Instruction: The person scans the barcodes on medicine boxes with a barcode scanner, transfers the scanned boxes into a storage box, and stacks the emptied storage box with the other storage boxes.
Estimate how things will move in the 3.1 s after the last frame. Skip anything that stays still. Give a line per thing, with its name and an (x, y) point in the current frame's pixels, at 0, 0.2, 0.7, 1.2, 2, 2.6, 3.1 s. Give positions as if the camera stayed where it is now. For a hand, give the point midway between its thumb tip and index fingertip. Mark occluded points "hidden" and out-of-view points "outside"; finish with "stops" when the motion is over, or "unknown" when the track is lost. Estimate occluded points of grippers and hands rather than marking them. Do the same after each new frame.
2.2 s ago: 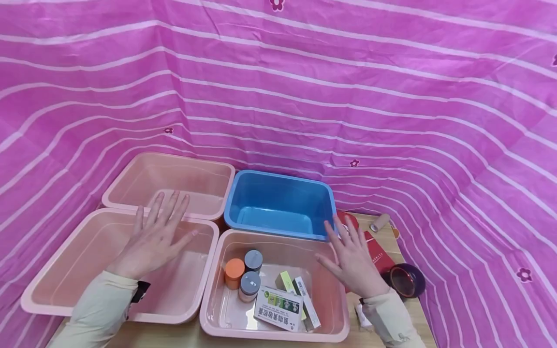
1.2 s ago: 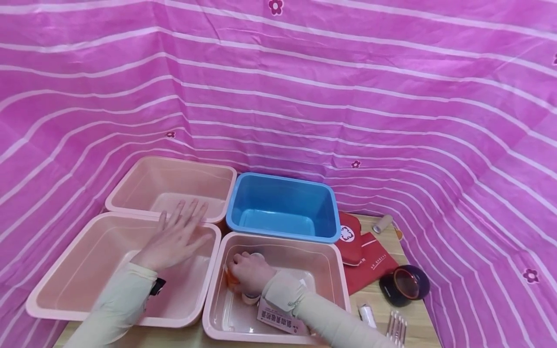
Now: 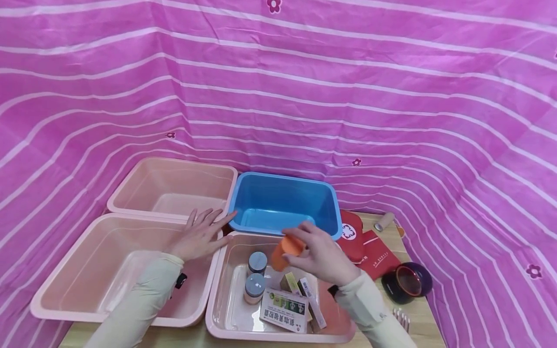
orange medicine bottle: (286, 251) (315, 251) (376, 265) (398, 286) (402, 284) (379, 253) (317, 213)
right hand: (279, 248) (310, 246) (380, 259) (404, 279) (408, 278) (382, 246) (316, 206)

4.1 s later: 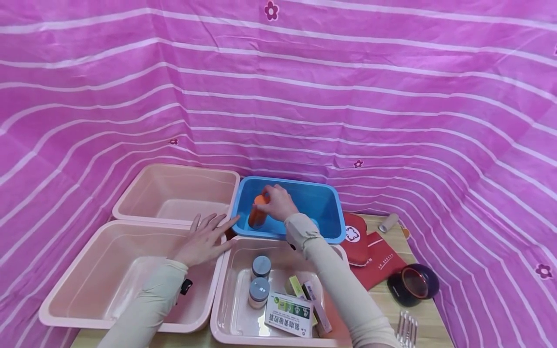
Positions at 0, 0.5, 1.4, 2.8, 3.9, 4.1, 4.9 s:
orange medicine bottle: (259, 211) (255, 224) stops
gray-capped medicine bottle: (261, 269) (261, 269) (259, 269) (291, 247) (395, 267) (402, 273) (405, 275)
right hand: (254, 202) (248, 214) (253, 267) (287, 243) (397, 265) (403, 270) (407, 272)

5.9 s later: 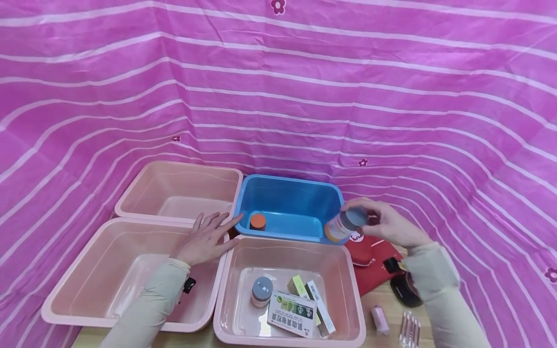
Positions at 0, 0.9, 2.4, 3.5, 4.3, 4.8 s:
gray-capped medicine bottle: (345, 224) (273, 198) (274, 211) stops
gray-capped medicine bottle: (261, 292) (261, 292) (259, 294) (267, 273) (320, 253) (360, 249)
right hand: (348, 222) (266, 192) (248, 299) (262, 273) (317, 248) (360, 243)

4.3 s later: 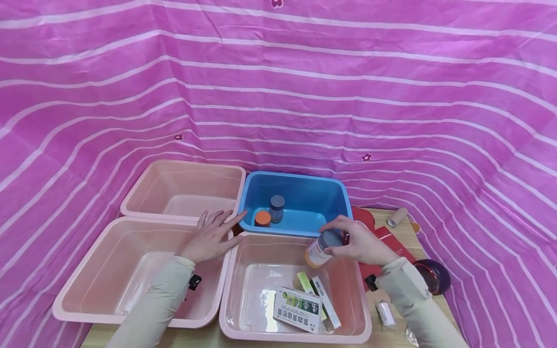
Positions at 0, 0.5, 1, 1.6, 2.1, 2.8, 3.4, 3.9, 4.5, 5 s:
gray-capped medicine bottle: (324, 248) (365, 244) (399, 259) (407, 265) (390, 244) (323, 206) (290, 211) (276, 215) stops
right hand: (320, 244) (364, 238) (400, 255) (411, 263) (395, 241) (323, 201) (287, 204) (279, 208) (283, 238) (275, 292)

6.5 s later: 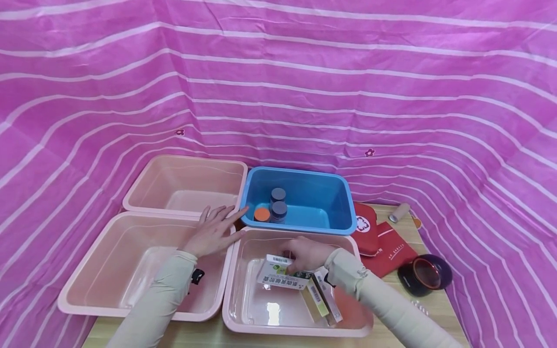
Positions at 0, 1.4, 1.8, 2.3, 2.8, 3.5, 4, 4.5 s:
white and green medicine box: (284, 274) (316, 255) (322, 246) (354, 244) (390, 244) (409, 262) (409, 263) (414, 267)
right hand: (276, 269) (313, 246) (323, 246) (360, 248) (400, 247) (417, 264) (417, 265) (422, 269)

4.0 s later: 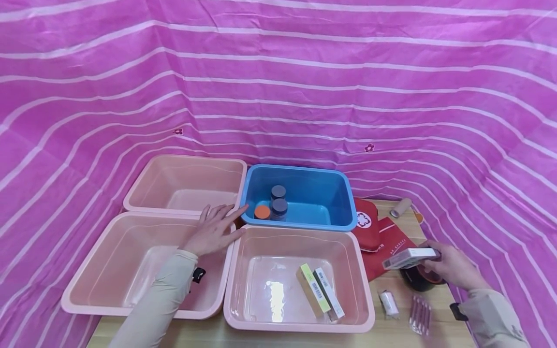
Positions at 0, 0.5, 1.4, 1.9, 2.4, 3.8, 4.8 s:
white and green medicine box: (410, 258) (415, 262) (379, 224) (319, 202) (259, 189) hidden hidden
right hand: (419, 261) (424, 264) (387, 222) (324, 202) (262, 184) (234, 216) (282, 268)

